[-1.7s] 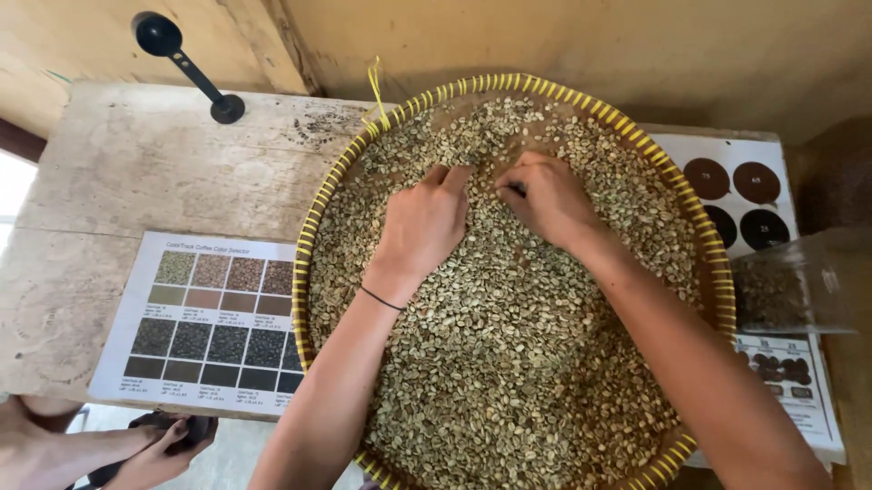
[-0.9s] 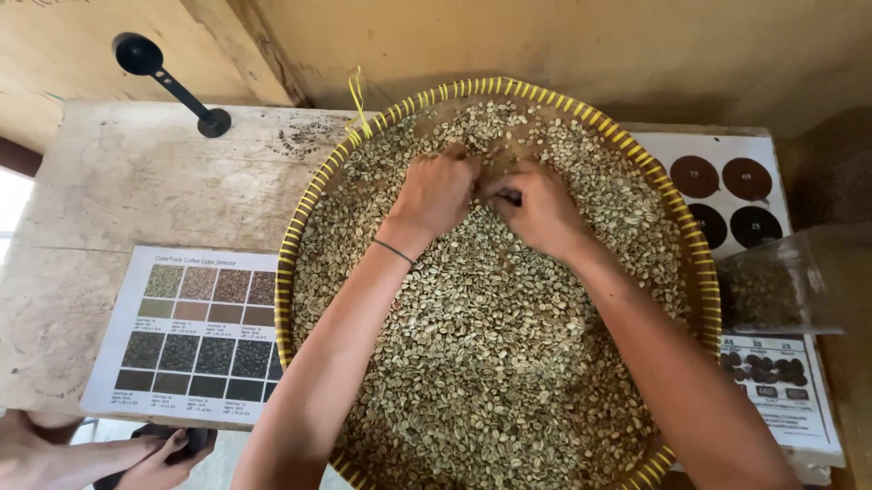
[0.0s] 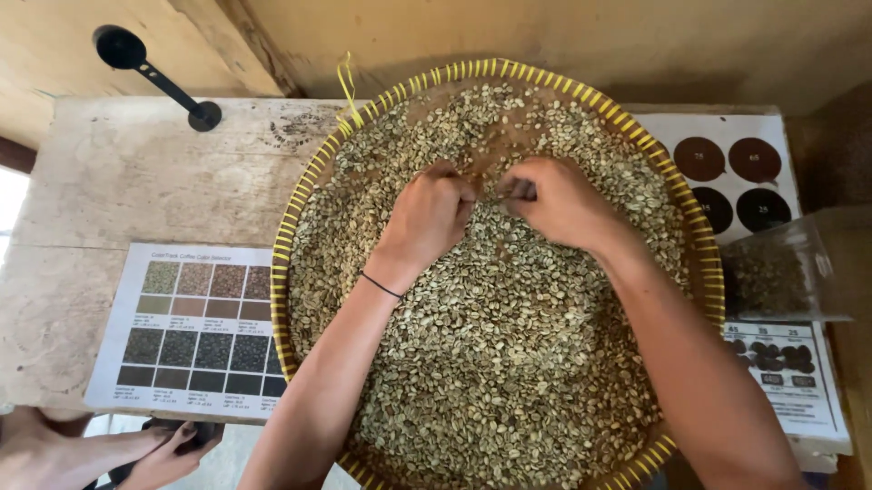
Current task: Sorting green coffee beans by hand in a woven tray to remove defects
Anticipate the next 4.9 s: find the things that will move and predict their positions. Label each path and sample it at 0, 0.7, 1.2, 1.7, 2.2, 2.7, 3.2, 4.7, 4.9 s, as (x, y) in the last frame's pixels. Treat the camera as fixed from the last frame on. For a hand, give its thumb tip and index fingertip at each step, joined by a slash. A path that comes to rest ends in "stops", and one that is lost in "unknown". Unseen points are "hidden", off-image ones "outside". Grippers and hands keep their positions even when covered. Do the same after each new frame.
small handful of defective coffee beans: hidden hidden hidden hidden (434, 197) (446, 214) (457, 231) hidden hidden
left hand: (466, 211)/(470, 210) (464, 219)/(466, 221) (454, 223)/(459, 220) (466, 239)/(467, 239) (454, 207)/(462, 214) (460, 217)/(467, 232) (468, 250)/(469, 244) (407, 164)/(422, 174) (415, 172)/(429, 189)
right hand: (506, 213)/(501, 204) (504, 225)/(497, 220) (495, 245)/(493, 243) (505, 222)/(496, 222) (509, 197)/(492, 202) (494, 244)/(486, 239) (513, 220)/(498, 235) (422, 275)/(409, 248) (468, 212)/(451, 207)

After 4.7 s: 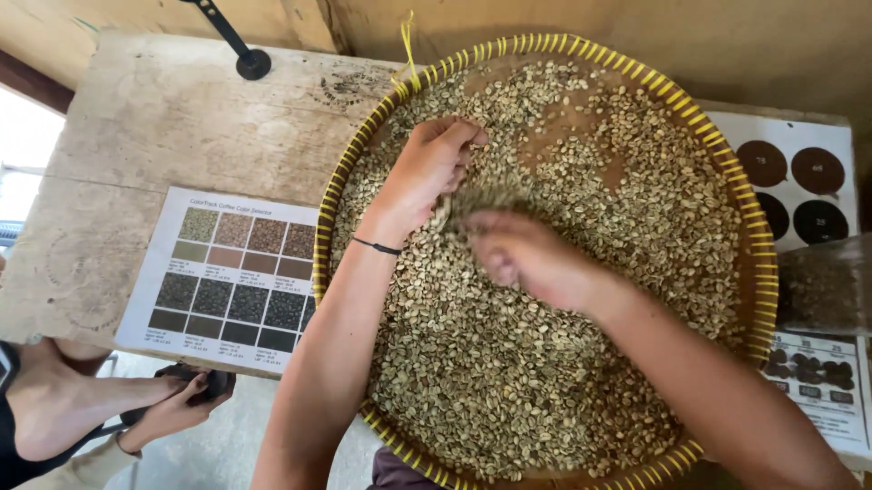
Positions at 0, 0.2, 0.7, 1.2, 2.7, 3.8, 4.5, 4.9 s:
small handful of defective coffee beans: hidden hidden (481, 191) (480, 183) (492, 213) (488, 207) hidden hidden
left hand: (472, 131)/(486, 143) (480, 141)/(492, 160) (490, 204)/(498, 200) (495, 200)/(497, 200) (506, 222)/(508, 229) (495, 226)/(501, 219) (487, 259)/(493, 255) (486, 263)/(487, 263)
right hand: (474, 247)/(457, 220) (527, 188)/(504, 183) (564, 186)/(551, 185) (540, 208)/(532, 202) (544, 220)/(531, 212) (528, 260)/(531, 257) (551, 209)/(535, 209) (544, 211)/(529, 223)

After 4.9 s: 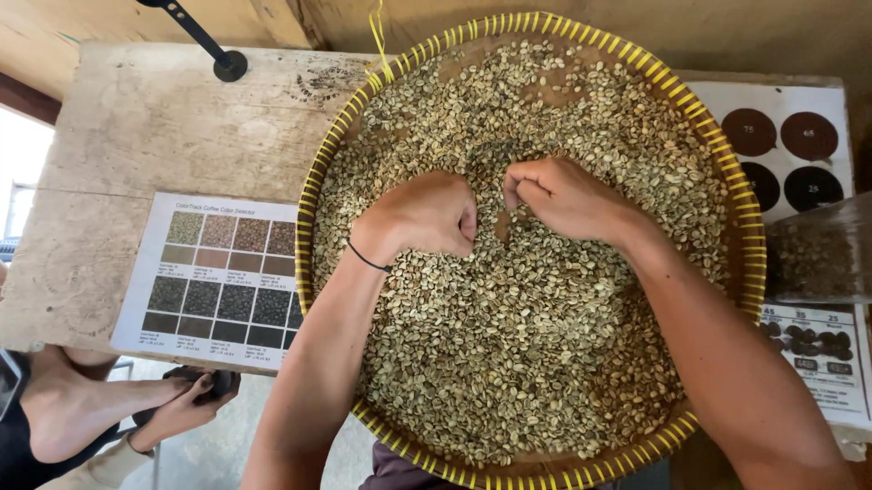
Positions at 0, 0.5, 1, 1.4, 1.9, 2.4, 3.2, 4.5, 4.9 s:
small handful of defective coffee beans: hidden hidden hidden hidden hidden (455, 197) (451, 170) (474, 210) (472, 207)
left hand: (467, 249)/(467, 249) (468, 171)/(468, 185) (468, 147)/(478, 163) (457, 151)/(467, 164) (453, 166)/(477, 177) (466, 214)/(471, 210) (466, 144)/(481, 157) (483, 232)/(491, 226) (479, 208)/(486, 204)
right hand: (523, 193)/(510, 207) (481, 254)/(476, 237) (483, 243)/(470, 234) (485, 243)/(478, 243) (527, 179)/(506, 197) (493, 209)/(486, 211) (532, 154)/(524, 156) (530, 174)/(525, 186) (523, 178)/(528, 192)

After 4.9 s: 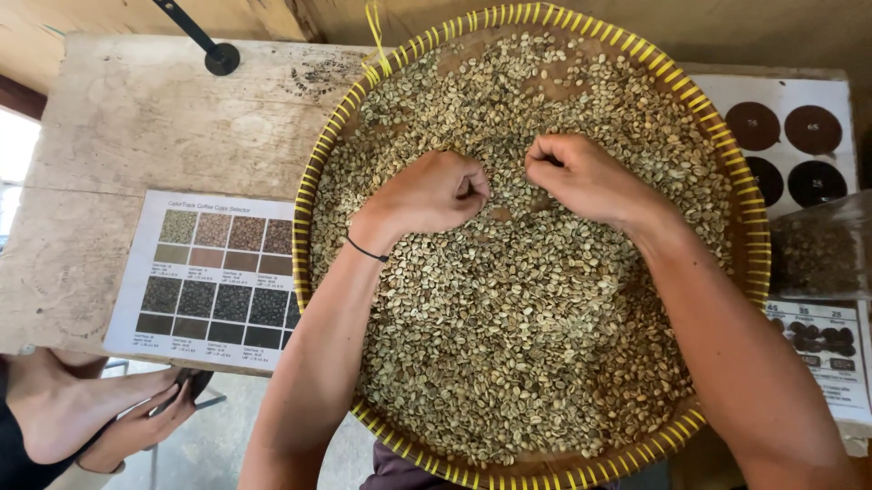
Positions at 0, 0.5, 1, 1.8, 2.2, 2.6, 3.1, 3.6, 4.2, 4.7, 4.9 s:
small handful of defective coffee beans: (472, 203) (469, 200) (471, 199) (436, 146) (440, 148) (443, 150) (446, 147) hidden hidden hidden hidden
left hand: (479, 204)/(487, 200) (480, 220)/(490, 217) (481, 211)/(485, 210) (447, 157)/(448, 145) (463, 161)/(455, 148) (454, 158)/(455, 148) (456, 161)/(460, 149) (497, 122)/(503, 120) (560, 142)/(564, 114) (504, 230)/(525, 228) (516, 255)/(519, 250)
right hand: (525, 173)/(530, 188) (548, 156)/(521, 163) (503, 223)/(501, 218) (565, 182)/(554, 165) (569, 159)/(562, 153) (503, 198)/(494, 194) (499, 200)/(499, 197) (548, 127)/(541, 141) (555, 106)/(536, 145) (596, 87)/(608, 158) (647, 81)/(676, 159)

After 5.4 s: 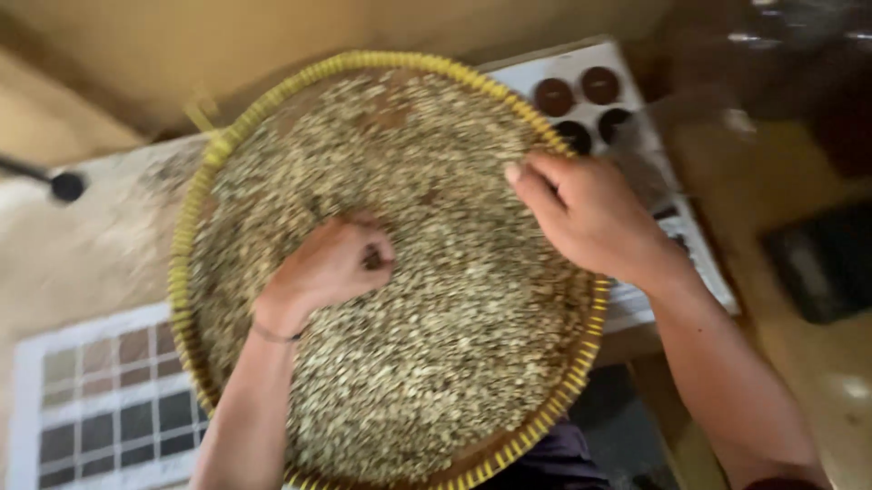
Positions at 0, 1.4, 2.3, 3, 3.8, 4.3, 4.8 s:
left hand: (391, 270)/(389, 264) (453, 261)/(454, 273) (299, 178)/(311, 191) (272, 188)/(302, 179) (311, 263)/(253, 237) (449, 229)/(406, 185) (433, 262)/(430, 208)
right hand: (518, 190)/(541, 215) (470, 266)/(464, 260) (377, 423)/(320, 382) (359, 232)/(353, 190) (408, 202)/(387, 194) (402, 199)/(383, 178) (393, 188)/(389, 182)

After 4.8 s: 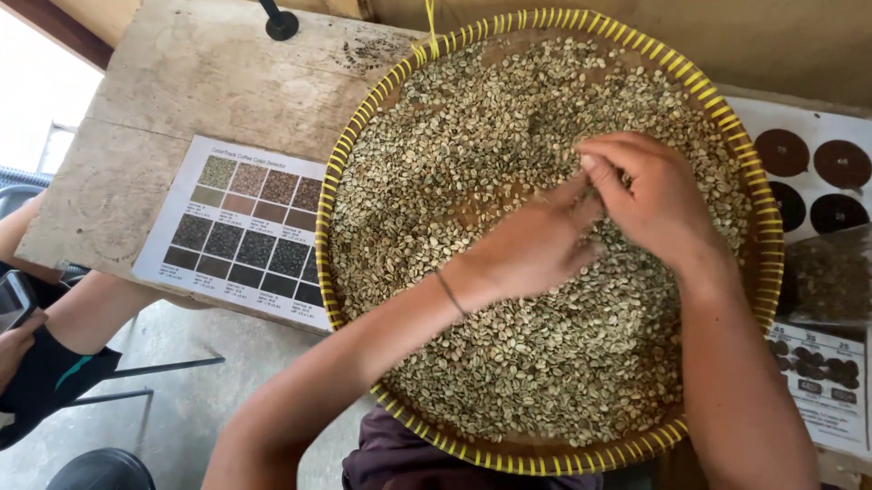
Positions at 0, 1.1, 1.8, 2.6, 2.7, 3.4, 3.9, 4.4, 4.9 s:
small handful of defective coffee beans: hidden (472, 229) (465, 220) (458, 211) (457, 216) hidden hidden (465, 186) hidden
left hand: (591, 252)/(613, 198) (482, 252)/(489, 248) (487, 245)/(486, 237) (473, 228)/(479, 223) (470, 233)/(473, 231) (466, 247)/(472, 243) (464, 233)/(470, 231) (486, 201)/(495, 198) (514, 176)/(537, 200)
right hand: (590, 161)/(580, 154) (554, 219)/(545, 224) (517, 237)/(515, 232) (503, 229)/(497, 226) (505, 232)/(500, 227) (529, 241)/(516, 238) (484, 282)/(473, 277) (513, 229)/(498, 228) (533, 211)/(510, 197)

